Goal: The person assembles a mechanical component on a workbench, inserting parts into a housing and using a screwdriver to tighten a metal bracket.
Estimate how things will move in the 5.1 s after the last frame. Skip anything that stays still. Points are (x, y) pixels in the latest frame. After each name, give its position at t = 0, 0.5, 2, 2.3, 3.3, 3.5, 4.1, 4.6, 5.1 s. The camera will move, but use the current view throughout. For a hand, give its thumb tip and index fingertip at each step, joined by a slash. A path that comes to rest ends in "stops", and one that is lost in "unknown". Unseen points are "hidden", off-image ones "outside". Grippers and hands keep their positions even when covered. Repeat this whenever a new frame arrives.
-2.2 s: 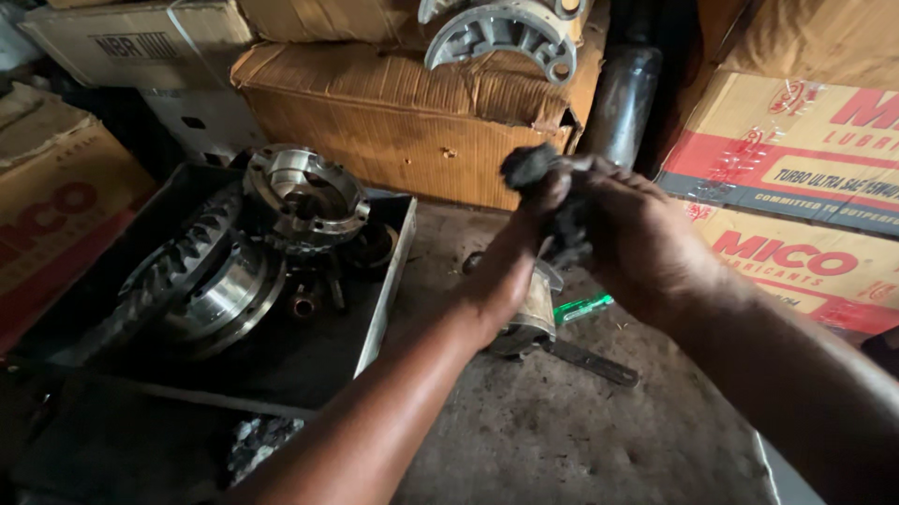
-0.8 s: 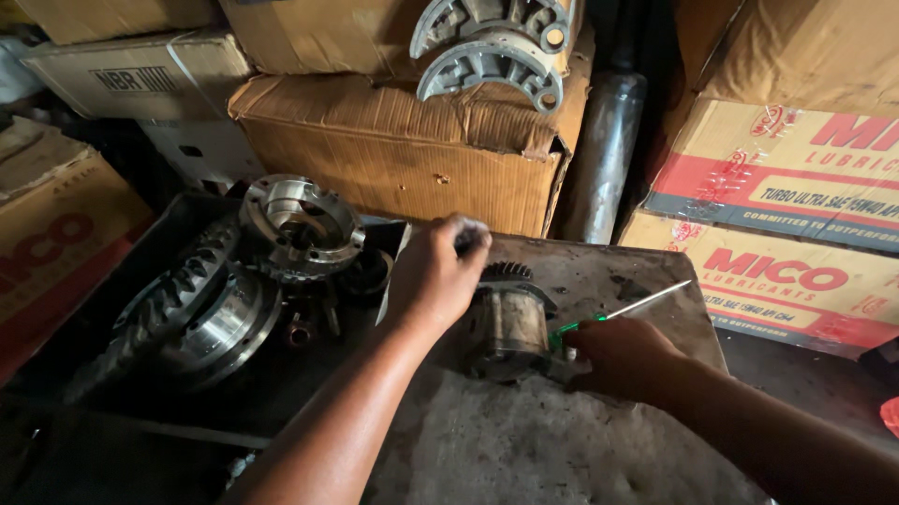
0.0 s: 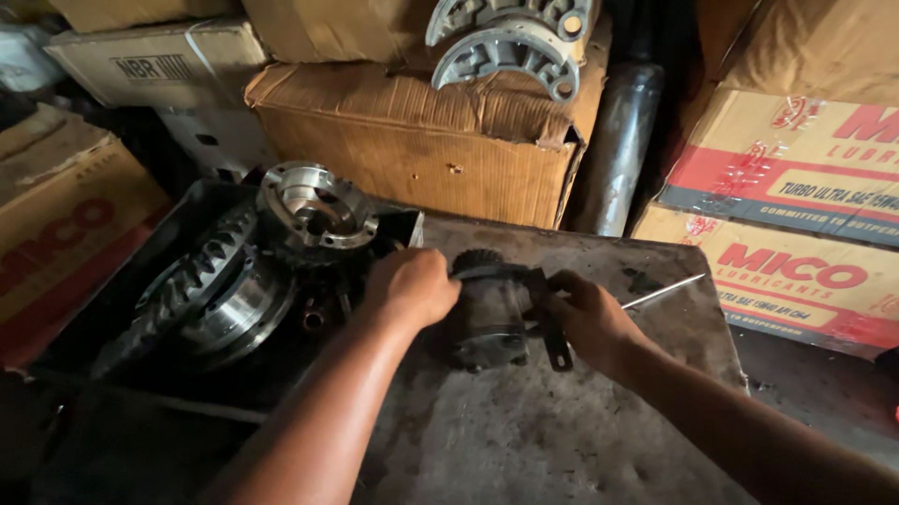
flat metal hacksaw blade piece: (549, 323) (558, 329) (551, 313) (540, 310) (532, 288) hidden hidden hidden hidden
cylindrical metal pump housing with gear: (490, 313) (513, 307) (498, 305) (501, 287) (505, 275) (502, 277) (508, 270) (509, 271) (509, 282)
left hand: (459, 284)/(435, 284) (490, 285)/(446, 300) (506, 371)/(478, 251) (508, 345)/(476, 234) (527, 319)/(490, 223) (531, 323)/(490, 225) stops
right hand: (542, 296)/(537, 302) (554, 283)/(548, 300) (535, 273)/(535, 287) (530, 281)/(527, 288) (529, 282)/(531, 276) (579, 273)/(571, 279) (585, 220)/(595, 219) (571, 281)/(582, 278) (570, 317)/(581, 310)

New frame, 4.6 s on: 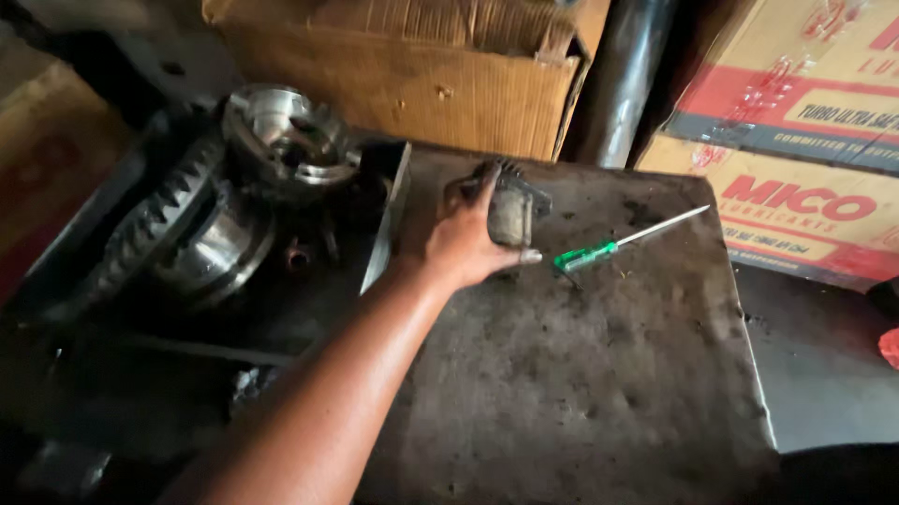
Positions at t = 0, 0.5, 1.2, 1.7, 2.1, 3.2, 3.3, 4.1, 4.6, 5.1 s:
flat metal hacksaw blade piece: hidden hidden (631, 227) (538, 328) (538, 328) (538, 328) (528, 343) (544, 310) (588, 180) (565, 172)
right hand: (573, 222)/(584, 219) (571, 261)/(582, 254) (611, 228)/(607, 237) (560, 274)/(568, 267) (520, 384)/(484, 324) (508, 363)/(480, 334) (524, 329)/(516, 319) (568, 327)/(551, 318) (614, 191)/(600, 201) (581, 202)/(573, 196)

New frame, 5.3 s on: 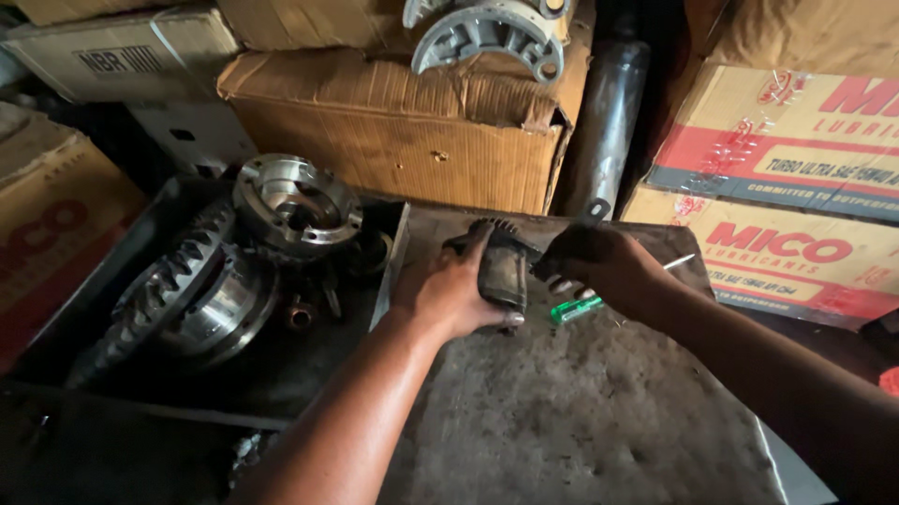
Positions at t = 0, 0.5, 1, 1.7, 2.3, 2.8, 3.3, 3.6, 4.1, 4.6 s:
flat metal hacksaw blade piece: (573, 238) (544, 249) (550, 241) (560, 253) (547, 240) (527, 244) (523, 236) (534, 227) (525, 204) (656, 132)
left hand: (511, 324)/(483, 217) (508, 323)/(481, 216) (506, 322)/(479, 216) (508, 324)/(478, 217) (503, 321)/(477, 218) (506, 324)/(480, 216) (503, 327)/(472, 216) (508, 298)/(476, 214) (513, 183)/(489, 221) (463, 192)/(453, 218)
right hand: (559, 264)/(548, 261) (540, 282)/(529, 272) (538, 271)/(529, 269) (553, 282)/(541, 278) (539, 269)/(527, 268) (529, 281)/(521, 274) (528, 270)/(524, 261) (533, 249)/(521, 257) (526, 223)/(502, 227) (662, 166)/(636, 162)

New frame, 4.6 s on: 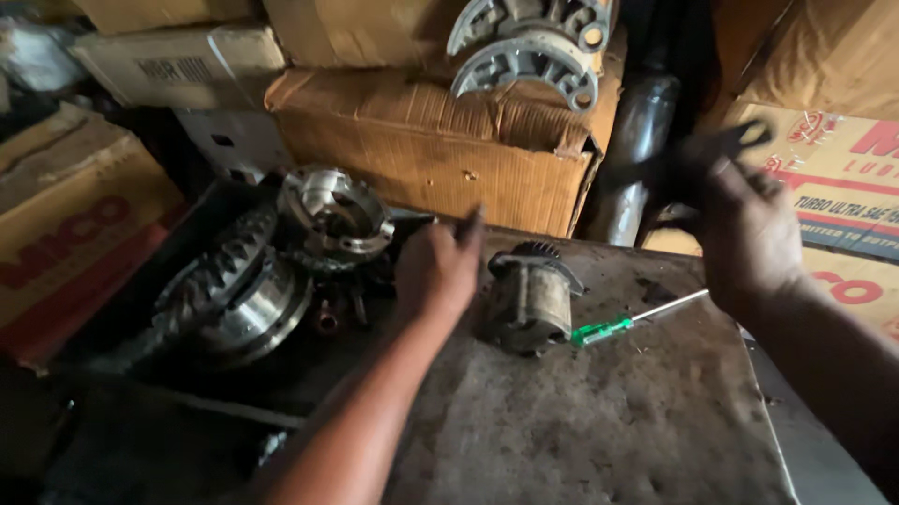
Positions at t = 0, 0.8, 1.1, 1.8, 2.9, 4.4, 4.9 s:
flat metal hacksaw blade piece: (685, 157) (560, 247) (573, 253) (570, 242) (537, 252) (545, 242) (549, 234)
cylindrical metal pump housing with gear: (530, 300) (530, 300) (511, 287) (503, 288) (500, 291) (496, 307) (507, 312)
left hand: (489, 203)/(476, 228) (552, 336)/(534, 233) (504, 335)/(488, 228) stops
right hand: (685, 189)/(660, 184) (576, 277)/(570, 256) (569, 273)/(562, 265) (564, 267)/(551, 257) (538, 268)/(533, 264) (539, 267)/(533, 257) (538, 260)/(531, 249)

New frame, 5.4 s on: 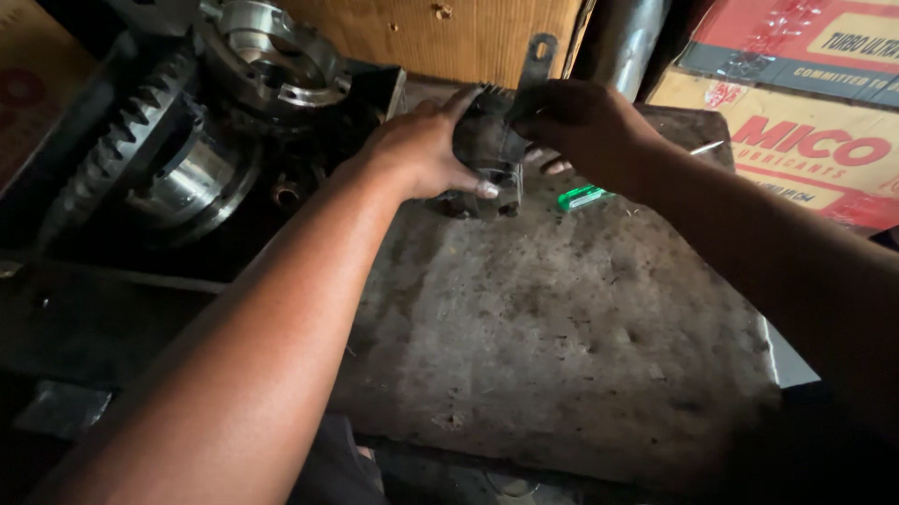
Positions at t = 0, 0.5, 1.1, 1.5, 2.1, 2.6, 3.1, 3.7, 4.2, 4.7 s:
flat metal hacksaw blade piece: (530, 87) (531, 91) (524, 94) (530, 88) (523, 91) (515, 81) (514, 97) (523, 93) (518, 92) (534, 94)
right hand: (526, 124)/(515, 110) (525, 116)/(515, 106) (518, 121)/(516, 104) (521, 116)/(513, 104) (517, 115)/(505, 110) (504, 102)/(500, 96) (512, 119)/(502, 112) (513, 112)/(506, 105) (513, 115)/(502, 102) (528, 115)/(517, 111)

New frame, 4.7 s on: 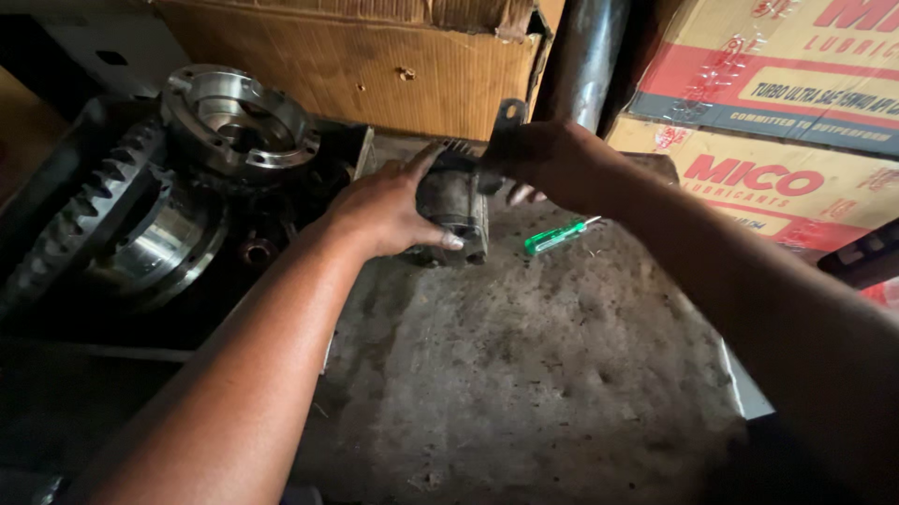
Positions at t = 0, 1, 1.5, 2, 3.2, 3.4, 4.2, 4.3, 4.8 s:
flat metal hacksaw blade piece: (500, 146) (510, 154) (507, 166) (507, 157) (497, 145) (503, 151) (501, 169) (502, 166) (481, 159)
right hand: (495, 166)/(485, 161) (509, 171)/(494, 175) (511, 174)/(498, 177) (507, 169)/(495, 170) (488, 166)/(482, 163) (499, 169)/(489, 166) (503, 184)/(492, 183) (501, 183)/(488, 180) (479, 178)/(472, 156)

